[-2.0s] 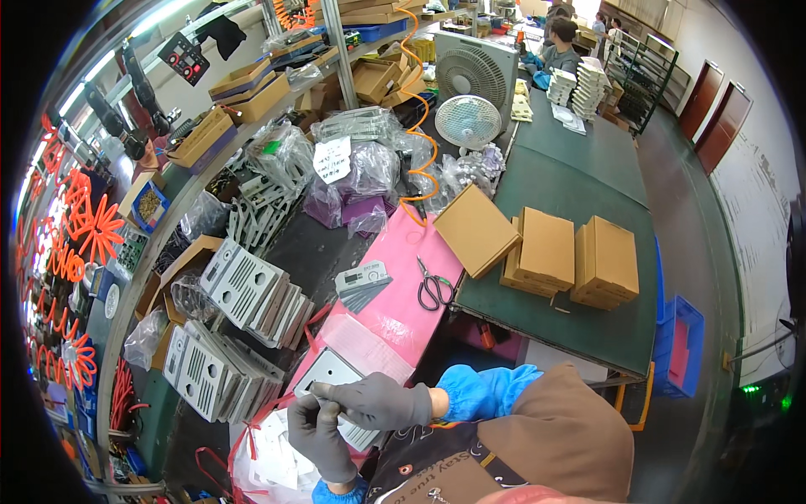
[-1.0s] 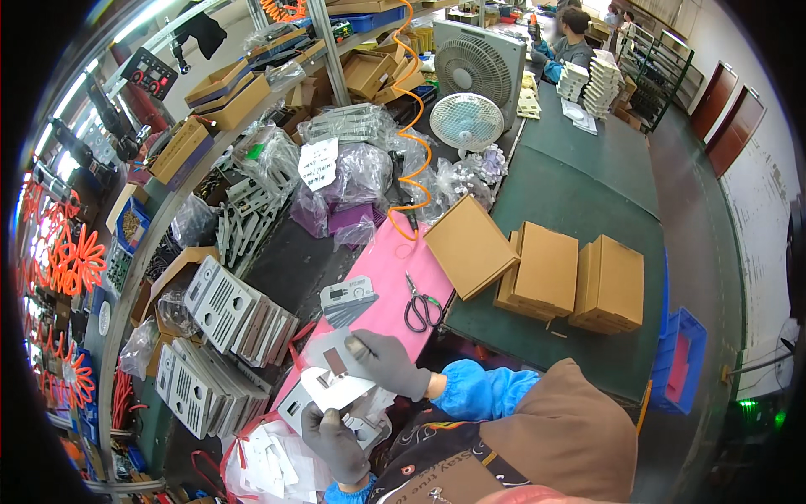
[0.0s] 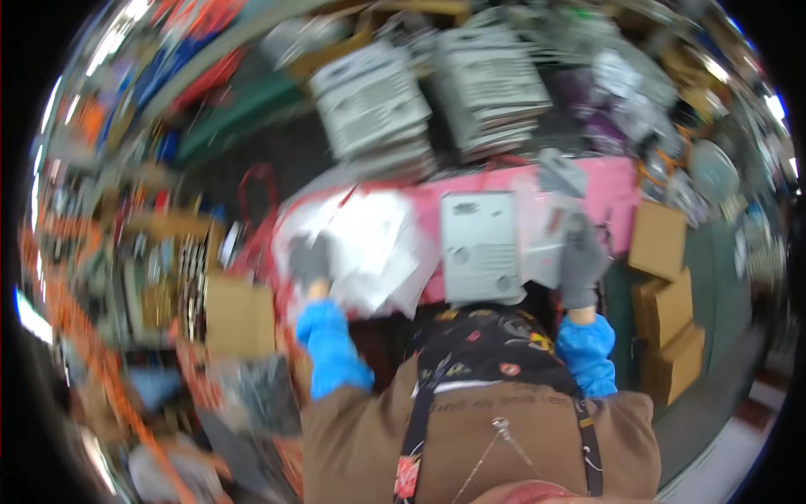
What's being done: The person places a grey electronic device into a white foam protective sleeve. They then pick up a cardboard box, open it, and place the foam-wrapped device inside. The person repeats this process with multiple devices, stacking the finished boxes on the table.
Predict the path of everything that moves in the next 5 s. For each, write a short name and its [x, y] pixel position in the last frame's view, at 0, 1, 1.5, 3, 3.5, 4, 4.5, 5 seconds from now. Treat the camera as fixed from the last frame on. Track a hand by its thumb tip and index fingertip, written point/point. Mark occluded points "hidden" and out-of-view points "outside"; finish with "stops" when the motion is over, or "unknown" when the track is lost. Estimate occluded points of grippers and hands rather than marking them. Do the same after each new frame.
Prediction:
grey printed faceplate sticker: [554, 229] [541, 257] [534, 253] [505, 218] [500, 241] [526, 247] [547, 249] [541, 228]
left hand: [320, 237]/[304, 238] [514, 247]/[509, 266] [524, 252]/[517, 258] [464, 228]/[461, 236] [464, 249]/[461, 251] [486, 258]/[481, 254] [514, 260]/[514, 256] [511, 229]/[504, 225]
right hand: [572, 232]/[575, 215] [545, 287]/[556, 280] [523, 289]/[529, 286] [543, 229]/[534, 229] [530, 254]/[524, 254] [554, 263]/[548, 255] [563, 260]/[555, 257] [561, 251]/[555, 246]

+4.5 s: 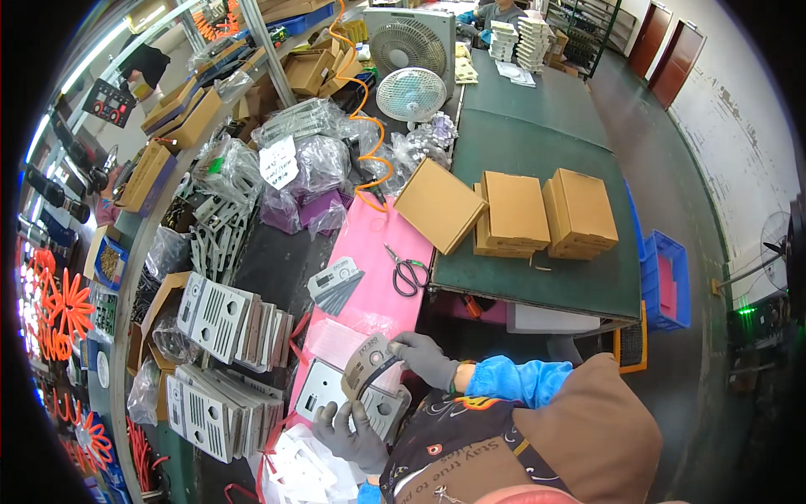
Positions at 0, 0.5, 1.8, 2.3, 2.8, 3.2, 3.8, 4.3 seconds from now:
grey printed faceplate sticker: [369, 365] [349, 361] [354, 399] [325, 389] stops
left hand: [357, 407]/[350, 409] [328, 399]/[324, 401] [344, 431]/[343, 430] [319, 419]/[325, 420] stops
right hand: [392, 348]/[390, 349] [384, 345]/[381, 344] [372, 372]/[377, 369] [338, 365]/[344, 359] stops

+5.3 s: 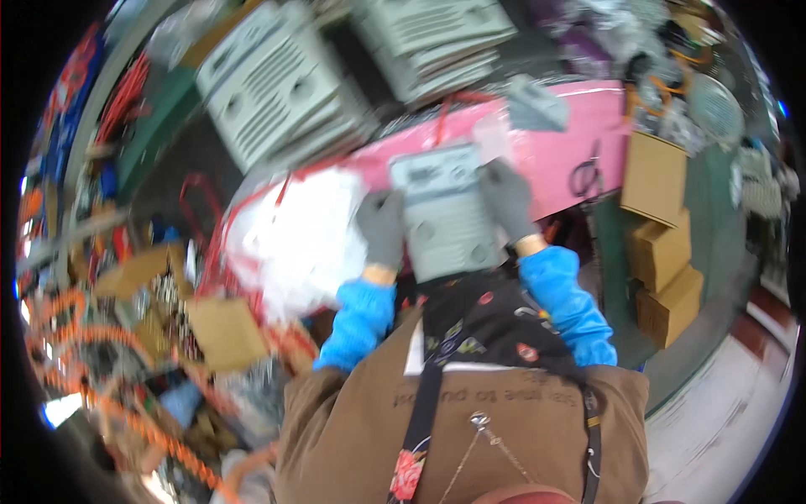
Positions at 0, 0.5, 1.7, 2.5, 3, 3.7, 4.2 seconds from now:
grey vented metal panel: [445, 212] [443, 208] [444, 208] [452, 214] [449, 230] hidden hidden
left hand: [398, 196]/[393, 199] [390, 186]/[373, 189] [374, 169]/[360, 147] [392, 199]/[398, 190] [381, 201]/[411, 197] [407, 212]/[397, 190] [412, 216]/[378, 191]
right hand: [481, 171]/[485, 173] [465, 166]/[467, 165] [469, 149]/[480, 138] [460, 186]/[468, 169] [461, 251]/[453, 245] [473, 227]/[475, 198] [511, 200]/[511, 178]

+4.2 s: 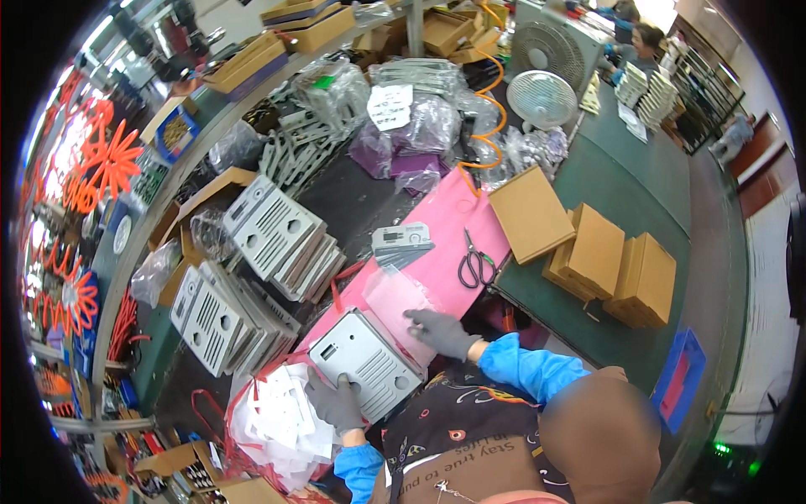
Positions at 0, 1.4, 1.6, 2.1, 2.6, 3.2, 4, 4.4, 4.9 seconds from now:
grey printed faceplate sticker: [401, 237] [364, 264] [366, 333] [362, 358] [334, 399] [352, 402] [342, 348] [351, 354] [325, 335]
white sticker backing paper: hidden hidden hidden hidden hidden hidden [334, 375] [352, 386] [290, 395]
left hand: [342, 379]/[312, 370] [379, 339]/[346, 324] [352, 331]/[351, 320] [360, 355]/[354, 347] [318, 394]/[317, 388] [316, 399]/[318, 397] [329, 397]/[329, 392] [340, 401]/[335, 393] [273, 410]/[265, 405]
right hand: [412, 332]/[407, 315] [378, 274]/[363, 257] [377, 332]/[364, 313] [367, 355]/[346, 338] [334, 400]/[309, 388] [326, 404]/[302, 393] [364, 325]/[359, 332] [350, 342]/[367, 335] [307, 315]/[322, 302]

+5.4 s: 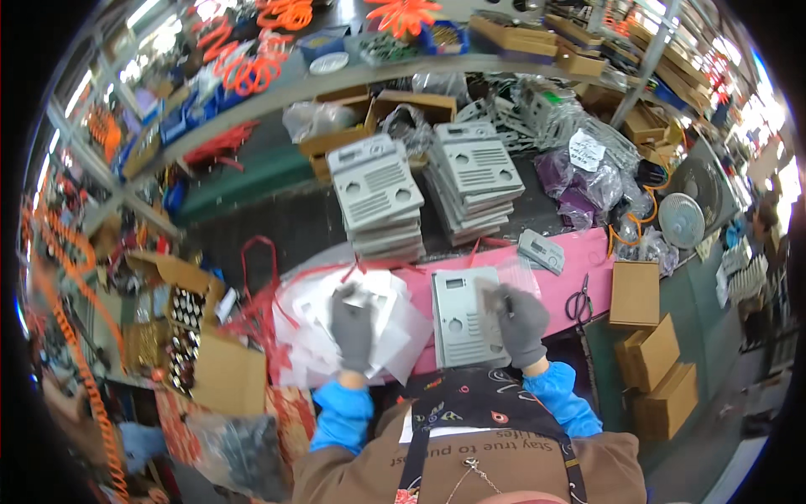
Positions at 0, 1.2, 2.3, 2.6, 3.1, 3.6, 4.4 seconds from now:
grey printed faceplate sticker: [494, 315] [483, 296] [475, 322] [471, 286] [467, 292] stops
left hand: [367, 299]/[354, 287] [429, 291]/[428, 307] [441, 327]/[435, 328] [442, 292]/[442, 298] [429, 284]/[424, 285] [431, 283]/[430, 285] [436, 288]/[431, 295]
right hand: [496, 302]/[502, 291] [500, 339]/[505, 329] [507, 333]/[508, 336] [501, 304]/[502, 300] [493, 312]/[494, 313] [492, 316]/[492, 317] [488, 316]/[489, 317]

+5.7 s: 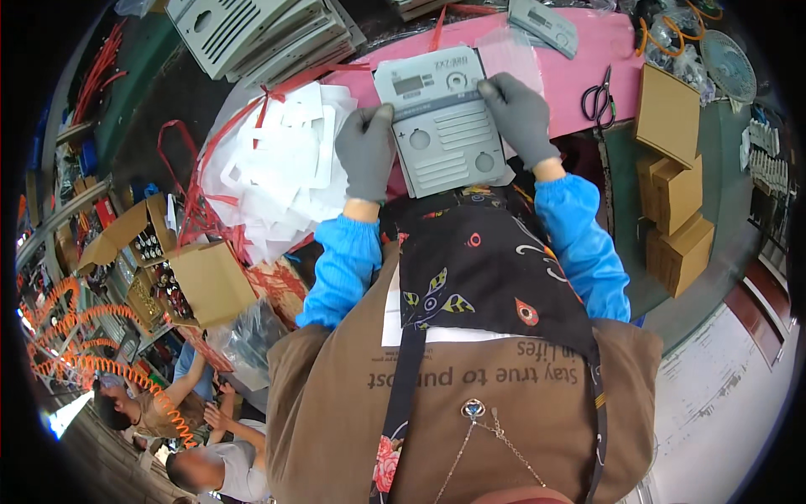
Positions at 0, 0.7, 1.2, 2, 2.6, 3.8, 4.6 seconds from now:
grey vented metal panel: [445, 126] [445, 126] [445, 126] [445, 126] [445, 126] [606, 158] outside
grey printed faceplate sticker: [431, 83] [431, 79] [432, 81] [433, 82] [433, 81] [551, 141] hidden
left hand: [387, 110]/[386, 114] [385, 101]/[384, 106] [388, 103]/[385, 109] [391, 102]/[387, 110] [393, 101]/[388, 110] [614, 220]/[636, 213] [439, 112]/[423, 82]
right hand: [481, 86]/[490, 90] [478, 79]/[487, 86] [480, 81]/[489, 91] [483, 81]/[495, 94] [481, 80]/[490, 91] [590, 115]/[554, 106] outside

